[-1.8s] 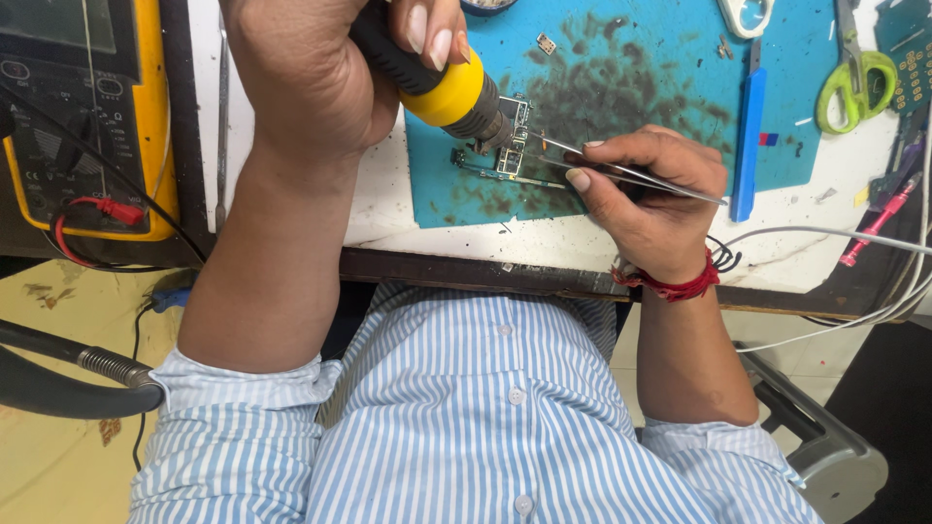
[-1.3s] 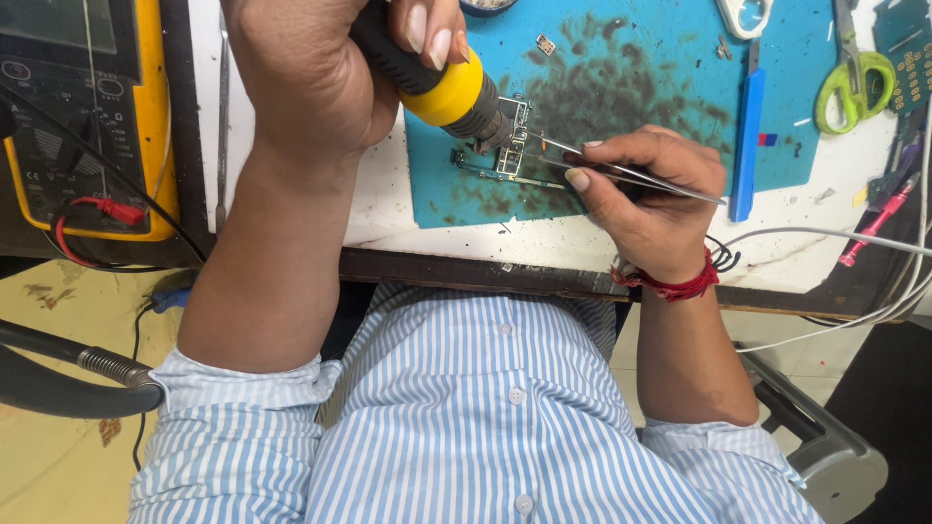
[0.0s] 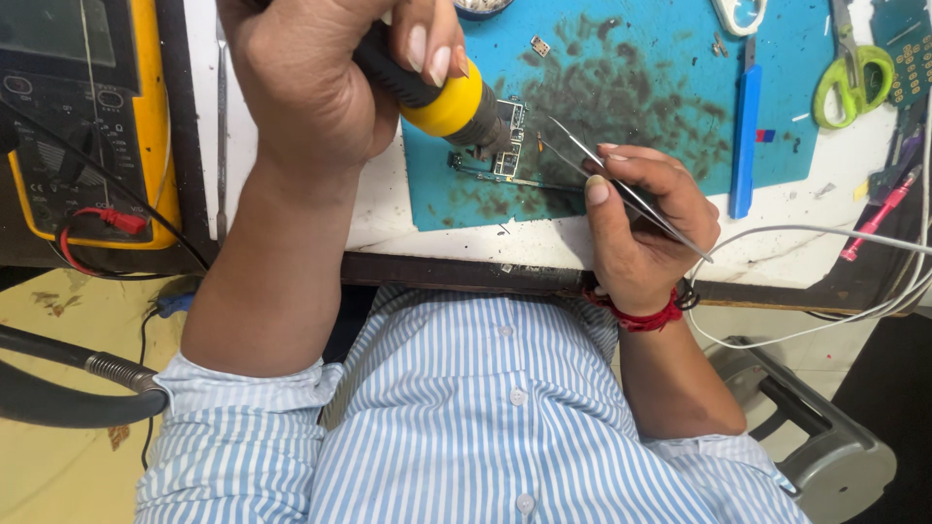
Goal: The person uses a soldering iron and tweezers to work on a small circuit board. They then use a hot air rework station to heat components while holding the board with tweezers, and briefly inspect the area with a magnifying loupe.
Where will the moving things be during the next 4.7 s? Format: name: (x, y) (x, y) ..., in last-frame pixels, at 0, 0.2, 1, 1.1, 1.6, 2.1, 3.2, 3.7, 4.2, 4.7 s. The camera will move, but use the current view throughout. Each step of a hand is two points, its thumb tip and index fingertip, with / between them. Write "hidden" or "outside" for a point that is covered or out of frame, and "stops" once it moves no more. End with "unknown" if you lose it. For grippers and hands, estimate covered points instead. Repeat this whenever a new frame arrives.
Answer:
black and yellow hot air gun: (408, 76) (405, 79) (407, 77) (402, 74) (402, 69) (232, 232) hidden hidden hidden hidden
metal tweezers: (626, 192) (624, 190) (626, 188) (626, 188) (631, 188) (641, 182) (659, 177) (558, 236) (635, 189) (597, 182)
left hand: outside/(405, 36) outside/(395, 41) outside/(389, 43) outside/(389, 38) outside/(383, 35) (22, 262)/(165, 242) (305, 227)/(291, 219) (462, 164)/(451, 141) (458, 173)/(453, 151) (467, 175)/(455, 156)
right hand: (599, 180)/(614, 160) (599, 180)/(614, 160) (601, 176)/(616, 158) (600, 176)/(616, 158) (604, 176)/(619, 159) (619, 174)/(635, 155) (635, 168)/(650, 128) (525, 259)/(535, 223) (614, 198)/(637, 162) (571, 180)/(589, 147)

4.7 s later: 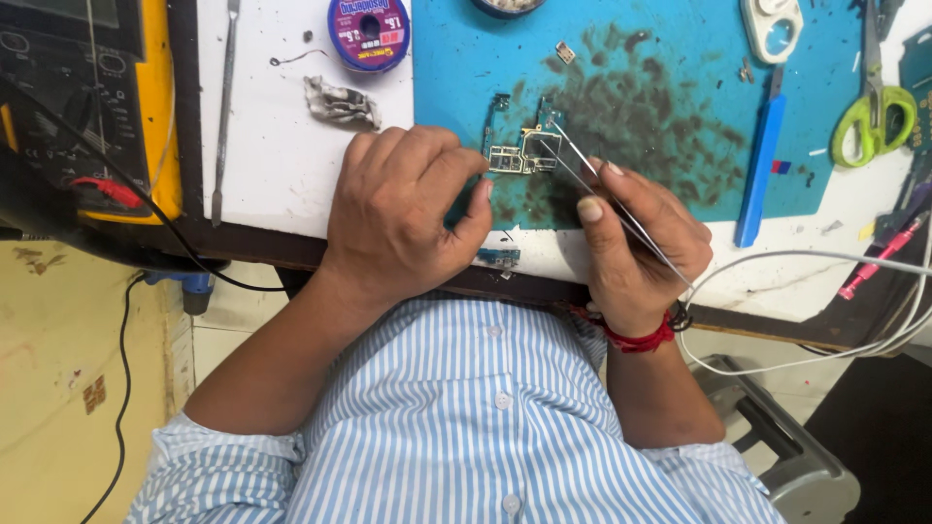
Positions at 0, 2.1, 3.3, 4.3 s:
metal tweezers: (616, 204) (613, 216) (591, 160) (779, 157)
small phone circuit board: (520, 157) (520, 157) (516, 177) (542, 176)
white magnifying loupe: (770, 20) (770, 20) (770, 20) (700, 80)
left hand: (483, 186)/(472, 167) (487, 187)/(473, 166) (459, 184)/(451, 146) (502, 219)/(481, 170)
right hand: (589, 198)/(612, 167) (580, 201)/(598, 182) (533, 197)/(563, 143) (712, 105)/(768, 83)

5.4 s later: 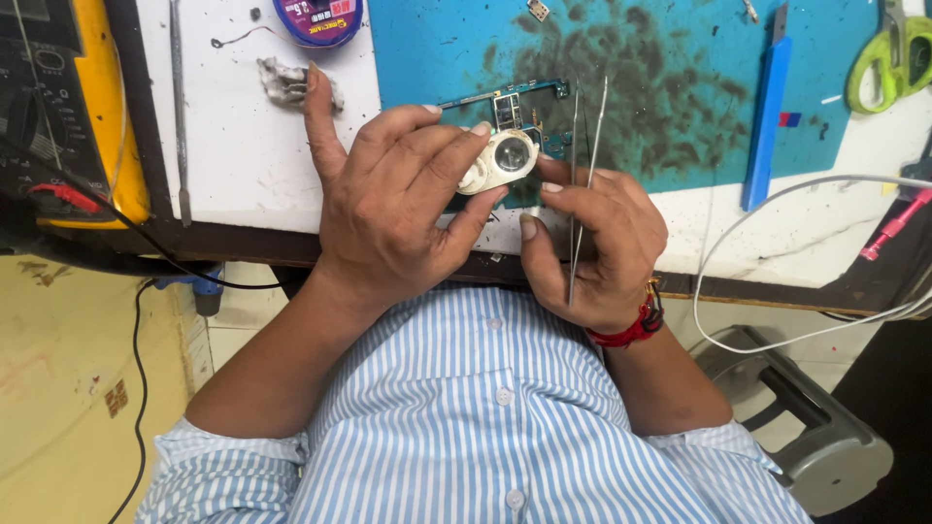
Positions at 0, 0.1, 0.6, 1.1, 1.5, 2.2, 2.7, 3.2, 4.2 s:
metal tweezers: (582, 189) (582, 190) (579, 192) (578, 194) (578, 194) (626, 189) (679, 194) (643, 208) (575, 243)
white magnifying loupe: (492, 162) (493, 161) (492, 160) (492, 162) (492, 163) (495, 137) (601, 56) stops
left hand: (496, 190)/(476, 139) (498, 190)/(479, 140) (497, 188)/(483, 138) (499, 188)/(481, 139) (499, 189)/(482, 140) (499, 167)/(482, 108) (508, 198)/(495, 141) outside outside
right hand: (532, 217)/(551, 188) (532, 216)/(553, 187) (520, 221)/(545, 189) (518, 223)/(546, 190) (519, 223)/(544, 190) (554, 219)/(599, 180) (622, 205)/(672, 179) (618, 214)/(624, 185) (534, 252)/(550, 240)

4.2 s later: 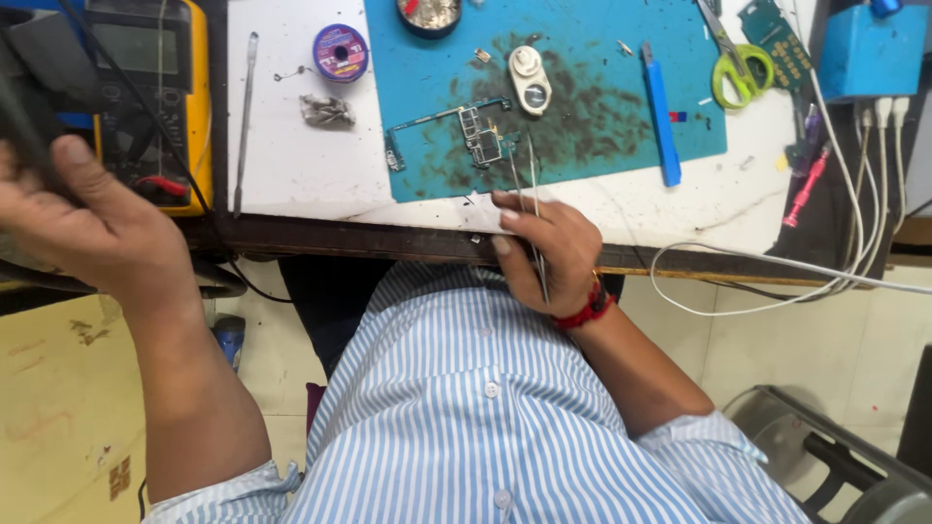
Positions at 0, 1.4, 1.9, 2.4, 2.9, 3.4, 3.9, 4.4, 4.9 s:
metal tweezers: (533, 221) hidden hidden hidden (678, 279) (627, 289) (577, 299) (574, 298) (595, 285)
purple banknote: hidden hidden hidden hidden (571, 247) (407, 271) (359, 291) hidden hidden
left hand: (81, 159)/(68, 161) (396, 206)/(376, 191) (404, 208)/(382, 194) (406, 211)/(387, 198) (492, 260)/(514, 216) (386, 268)/(415, 254) (341, 283)/(359, 274) (283, 245)/(413, 244) (325, 258)/(418, 267)
right hand: (503, 236)/(511, 217) (659, 415)/(657, 393) (660, 429)/(654, 412) (663, 421)/(652, 405) (653, 289)/(617, 242) (526, 323)/(482, 328) (565, 300)/(537, 299) (559, 290)/(537, 292) (612, 281)/(592, 261)

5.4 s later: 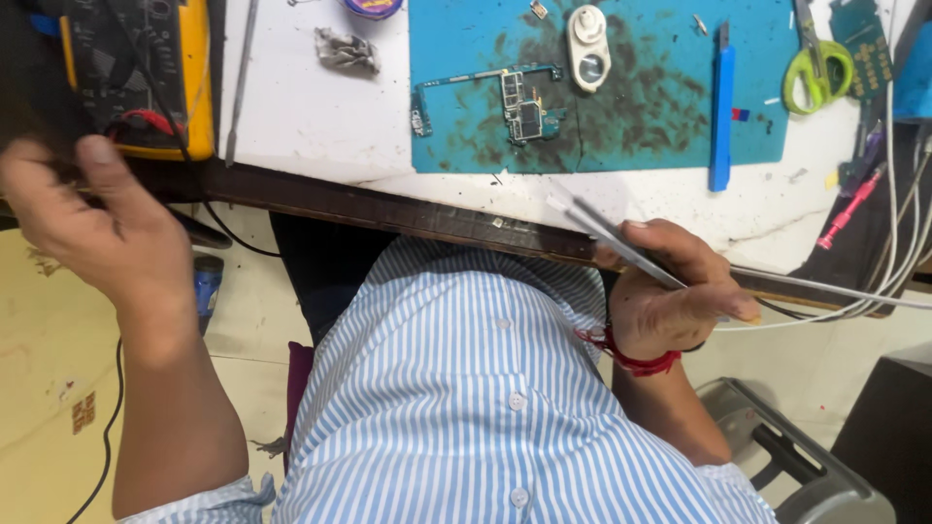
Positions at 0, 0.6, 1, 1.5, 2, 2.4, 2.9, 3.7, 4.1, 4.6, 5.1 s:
black and yellow hot air gun: (36, 102) (333, 89) (481, 150) (367, 192) (373, 42) outside (474, 5) (484, 24) stops
metal tweezers: (644, 262) (495, 249) (498, 142) (652, 207) (626, 177) (604, 174) (587, 185) stops
left hand: (108, 158)/(65, 140) (285, 219)/(241, 187) (452, 350)/(427, 292) (327, 245)/(308, 164) (454, 4)/(437, 40) outside outside outside/(514, 4) outside/(514, 5) outside/(518, 5) outside
right hand: (733, 303)/(639, 234) (455, 259)/(460, 242) (452, 173)/(452, 154) (637, 232)/(645, 163) (603, 177)/(622, 141) (585, 164)/(597, 137) (565, 172)/(586, 157) (561, 174)/(580, 161) stops

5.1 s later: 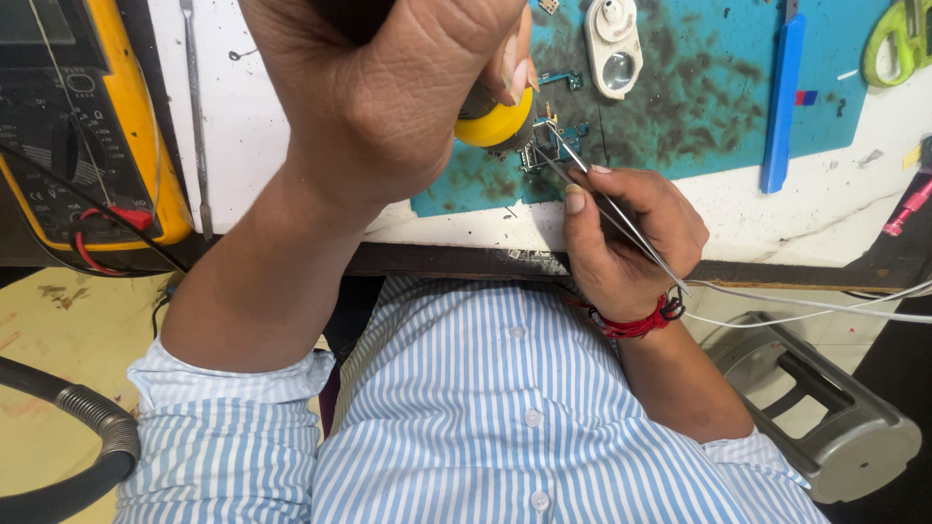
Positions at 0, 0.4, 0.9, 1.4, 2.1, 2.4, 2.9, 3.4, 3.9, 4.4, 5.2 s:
left hand: outside/(513, 42) outside/(503, 54) outside/(519, 44) outside/(502, 58) outside/(504, 54) outside/(504, 59) outside/(506, 53) stops

